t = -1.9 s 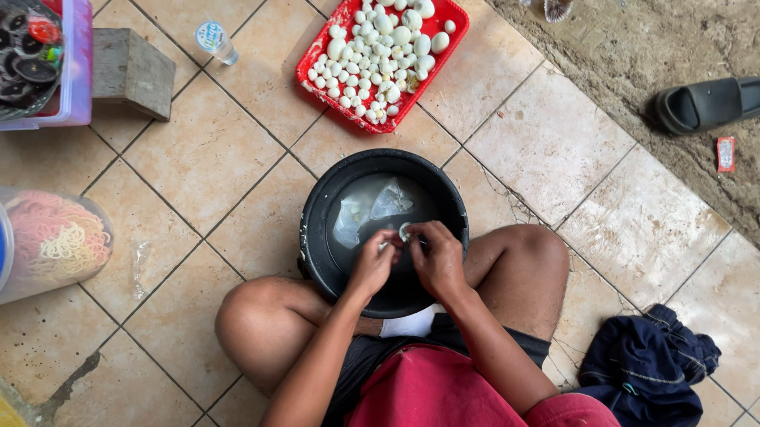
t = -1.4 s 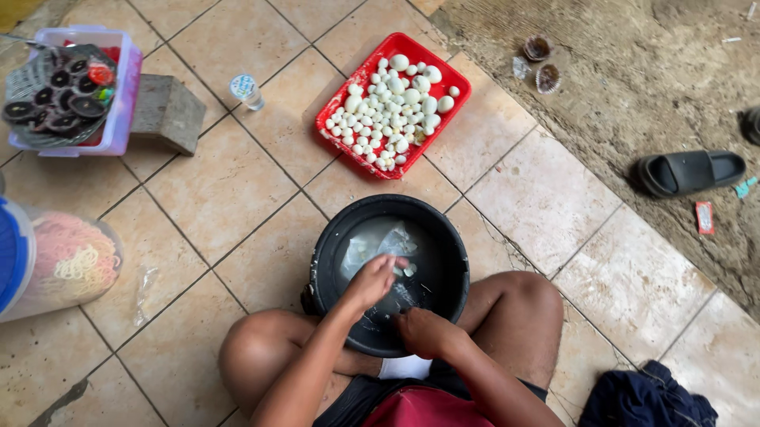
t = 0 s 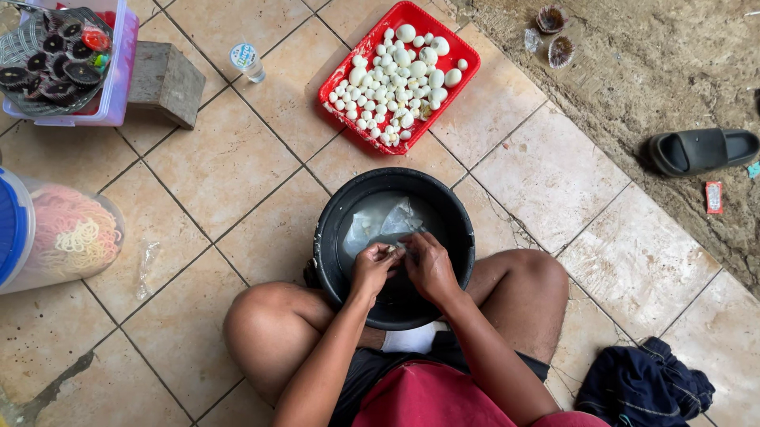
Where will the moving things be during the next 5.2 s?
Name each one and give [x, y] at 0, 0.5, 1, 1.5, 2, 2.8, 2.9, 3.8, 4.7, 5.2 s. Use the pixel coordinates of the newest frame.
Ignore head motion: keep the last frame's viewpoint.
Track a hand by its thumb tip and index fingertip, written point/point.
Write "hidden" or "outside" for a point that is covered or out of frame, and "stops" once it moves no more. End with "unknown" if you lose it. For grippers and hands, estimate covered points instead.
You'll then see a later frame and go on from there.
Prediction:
left hand: [404, 246]/[401, 248] [383, 242]/[391, 241] [393, 251]/[400, 253] [398, 257]/[407, 252] [383, 251]/[389, 241] [390, 258]/[390, 248] [390, 260]/[390, 250] [389, 257]/[393, 245] stops

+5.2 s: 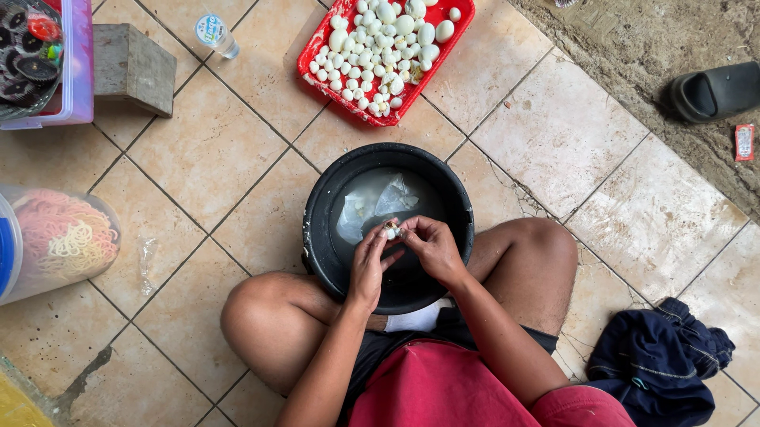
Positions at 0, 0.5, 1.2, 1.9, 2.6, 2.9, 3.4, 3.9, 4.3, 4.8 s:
small quail egg: [391, 231] [382, 229] [386, 235] hidden hidden [374, 179] hidden hidden hidden hidden
left hand: [383, 233]/[396, 224] [375, 232]/[380, 221] [384, 238]/[381, 221] [384, 234]/[389, 215] [369, 223]/[386, 223] [361, 157]/[380, 151] [402, 210]/[407, 220] [393, 242]/[392, 237] [402, 253]/[406, 244] [396, 258]/[401, 254]
right hand: [402, 230]/[397, 232] [418, 214]/[416, 216] [395, 237]/[398, 232] [416, 220]/[414, 219] [403, 233]/[405, 228] [397, 255]/[402, 248] [402, 274]/[407, 266] [405, 237]/[405, 233] [413, 258]/[407, 250] [415, 262]/[412, 253]

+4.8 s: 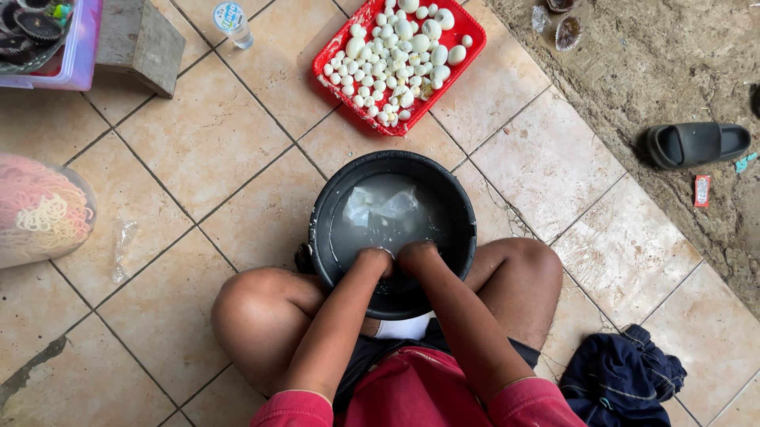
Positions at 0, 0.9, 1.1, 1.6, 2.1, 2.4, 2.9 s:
left hand: [386, 267]/[390, 263] [408, 254]/[400, 252] [410, 253]/[402, 253] [399, 243]/[402, 239] [400, 249]/[405, 245] [389, 242]/[396, 230] [403, 252]/[408, 243]
right hand: [405, 272]/[401, 264] [409, 260]/[405, 237] [409, 260]/[407, 240] [407, 256]/[405, 238] [420, 250]/[425, 246] [421, 247]/[415, 232] [414, 250]/[418, 248]

